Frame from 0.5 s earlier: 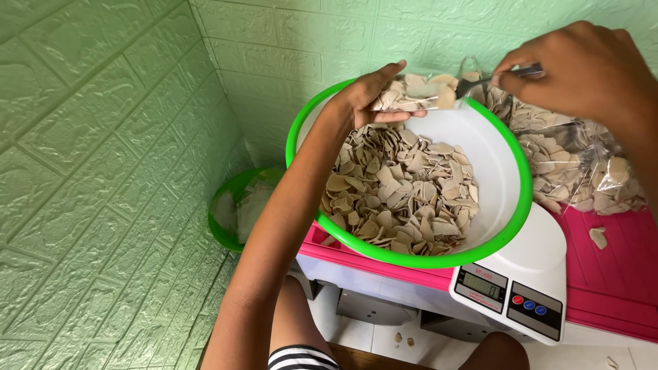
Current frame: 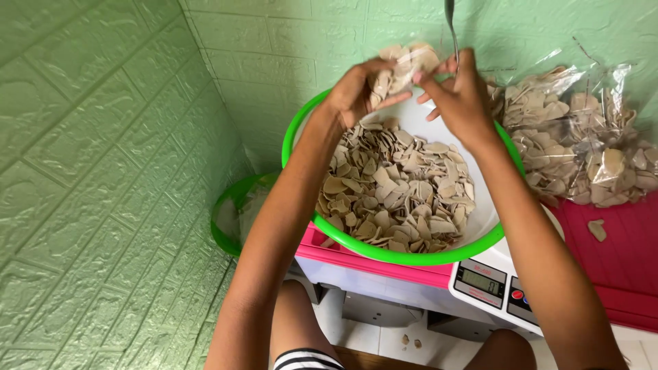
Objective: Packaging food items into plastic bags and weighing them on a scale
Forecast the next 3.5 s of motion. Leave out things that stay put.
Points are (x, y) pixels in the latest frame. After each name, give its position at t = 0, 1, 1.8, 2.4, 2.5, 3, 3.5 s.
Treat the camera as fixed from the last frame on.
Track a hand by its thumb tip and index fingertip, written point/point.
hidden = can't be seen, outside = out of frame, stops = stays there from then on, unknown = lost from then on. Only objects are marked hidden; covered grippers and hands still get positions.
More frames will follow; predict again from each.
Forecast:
small clear plastic bag of crackers: (404, 72) (423, 94) (526, 219) (512, 230) stops
metal spoon: (454, 43) (464, 45) (582, 203) (613, 210) (622, 210) (606, 212) (636, 198)
green-rimmed white basin of crackers: (403, 173) (403, 173) (379, 172) (381, 171) (383, 171) (372, 171) (373, 172)
left hand: (395, 65)/(396, 71) (421, 93)/(399, 67) (361, 131)/(359, 91) (363, 134)/(370, 88) (364, 135)/(370, 87) (349, 127)/(356, 79) (340, 90)/(342, 84)
right hand: (418, 72)/(439, 66) (424, 80)/(453, 78) (558, 204)/(571, 222) (613, 229)/(594, 229) (620, 230)/(601, 233) (610, 241)/(602, 243) (637, 221)/(615, 214)

